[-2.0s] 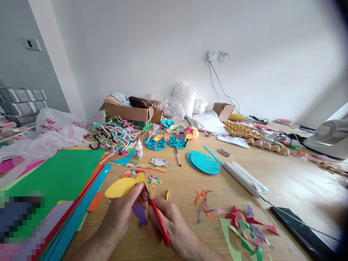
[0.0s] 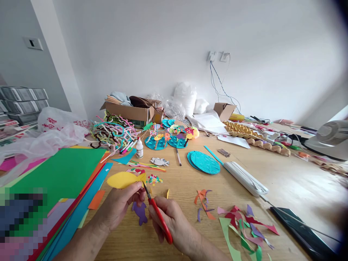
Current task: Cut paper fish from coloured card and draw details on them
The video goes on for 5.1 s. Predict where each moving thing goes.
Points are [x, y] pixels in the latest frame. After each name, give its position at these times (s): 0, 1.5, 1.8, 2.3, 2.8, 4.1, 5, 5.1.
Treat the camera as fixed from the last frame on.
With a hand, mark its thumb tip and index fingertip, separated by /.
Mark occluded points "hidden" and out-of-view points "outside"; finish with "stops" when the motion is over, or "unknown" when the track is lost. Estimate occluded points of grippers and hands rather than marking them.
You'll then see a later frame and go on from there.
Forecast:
yellow paper fish: [125, 180] [127, 178] [127, 176] [128, 176] [128, 176] [130, 178] [135, 201] [135, 201]
left hand: [144, 182]/[144, 189] [143, 183]/[141, 192] [143, 183]/[140, 193] [142, 182]/[141, 193] [142, 183]/[141, 193] [131, 167]/[135, 165] [144, 180]/[142, 186] [144, 180]/[142, 187]
right hand: [147, 204]/[151, 221] [147, 204]/[153, 222] [147, 205]/[153, 222] [147, 206]/[152, 221] [147, 206]/[151, 221] [149, 203]/[158, 218] stops

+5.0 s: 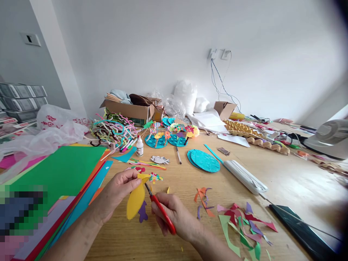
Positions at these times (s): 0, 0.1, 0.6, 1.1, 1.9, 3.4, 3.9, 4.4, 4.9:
yellow paper fish: [136, 199] [136, 199] [139, 203] [142, 202] [141, 203] [138, 206] [136, 207] [135, 210] [131, 212]
left hand: [144, 178]/[143, 183] [145, 178]/[143, 185] [148, 181]/[142, 189] [146, 181]/[141, 190] [147, 181]/[140, 191] [147, 183]/[143, 193] [144, 183]/[136, 193] [146, 184]/[141, 195] [143, 187]/[135, 196]
right hand: [149, 201]/[156, 217] [149, 200]/[156, 217] [149, 199]/[151, 218] [150, 197]/[149, 218] [150, 198]/[150, 220] [148, 201]/[150, 220] [148, 202]/[150, 222] stops

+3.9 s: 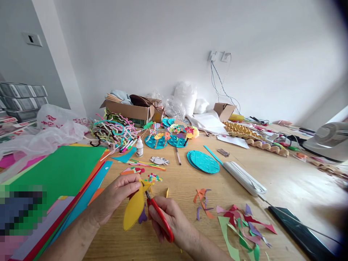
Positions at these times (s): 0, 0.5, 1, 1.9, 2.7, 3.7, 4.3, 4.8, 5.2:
yellow paper fish: [135, 207] [134, 210] [130, 213] [131, 212] [123, 217] [116, 221] [102, 231] hidden hidden
red-handled scissors: [159, 212] [160, 213] [159, 213] [159, 213] [157, 218] [159, 214] [169, 193] [167, 209] [165, 258]
left hand: [144, 183]/[136, 193] [146, 185]/[140, 195] [143, 187]/[134, 196] [144, 186]/[137, 197] [140, 194]/[134, 201] [136, 199]/[129, 203] [119, 209]/[111, 214] [127, 218]/[136, 215] [126, 211]/[133, 217]
right hand: [148, 202]/[149, 222] [147, 202]/[151, 221] [147, 204]/[152, 224] [147, 203]/[152, 223] [145, 210]/[149, 227] [146, 211]/[152, 226] [158, 189]/[164, 202] [162, 207]/[169, 216] outside/[172, 246]

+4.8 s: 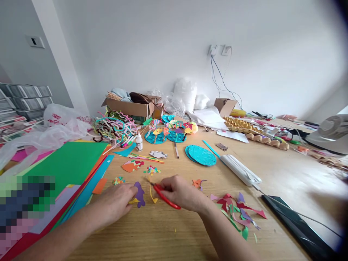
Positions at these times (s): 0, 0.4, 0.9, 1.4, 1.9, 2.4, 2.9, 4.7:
red-handled scissors: [163, 195] [161, 235] [157, 238] [164, 235] stops
V-shaped yellow card offcut: [153, 197] [153, 197] [153, 197] [156, 194] [152, 179] [182, 161] [198, 184] [194, 182]
left hand: [128, 203]/[136, 201] [127, 197]/[133, 203] [127, 201]/[132, 203] [128, 196]/[134, 204] [137, 179]/[135, 181] [177, 169]/[177, 172] [195, 178]/[195, 180] [103, 223]/[118, 214]
right hand: [159, 192]/[165, 200] [163, 240]/[168, 227] [165, 227]/[167, 230] [158, 202]/[158, 195] [159, 190]/[156, 192] [190, 154]/[187, 154] [149, 197]/[145, 195] [148, 212]/[148, 213]

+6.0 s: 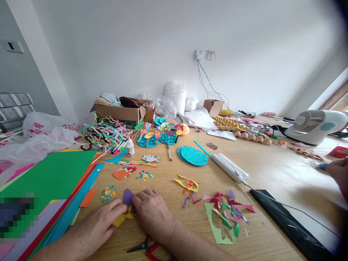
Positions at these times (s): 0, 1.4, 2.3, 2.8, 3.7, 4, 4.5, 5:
red-handled scissors: [152, 249] [152, 249] [152, 249] [152, 249] [175, 201] [177, 185] [183, 190] [182, 191]
purple paper fish: [128, 198] [137, 195] [124, 211] [131, 209] [131, 209] [134, 210] [133, 204] [136, 205]
left hand: [108, 228]/[129, 216] [127, 196]/[130, 201] outside/[118, 230] [114, 250]/[127, 222] [112, 217]/[129, 215] [108, 214]/[128, 216] [119, 207]/[128, 212] [133, 205]/[139, 203]
right hand: [135, 209]/[134, 208] [145, 194]/[138, 195] [132, 213]/[130, 208] [155, 210]/[151, 211] [189, 206]/[180, 203] [187, 188]/[182, 185] [191, 190]/[187, 191] [146, 199]/[142, 196]

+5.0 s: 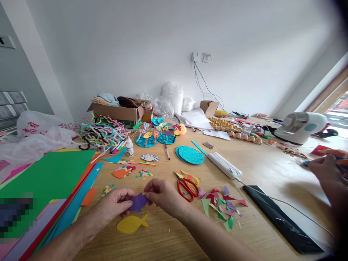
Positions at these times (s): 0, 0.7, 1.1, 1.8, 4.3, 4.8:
purple paper fish: [138, 202] [146, 203] [150, 200] stops
slim marker pen: [167, 152] [167, 152] [167, 152] hidden [184, 157] [184, 156]
left hand: [135, 202]/[141, 200] [127, 241]/[144, 226] [123, 224]/[138, 226] [119, 252]/[131, 234] unknown
right hand: [147, 196]/[143, 193] [153, 194]/[149, 193] [159, 175]/[158, 177] unknown

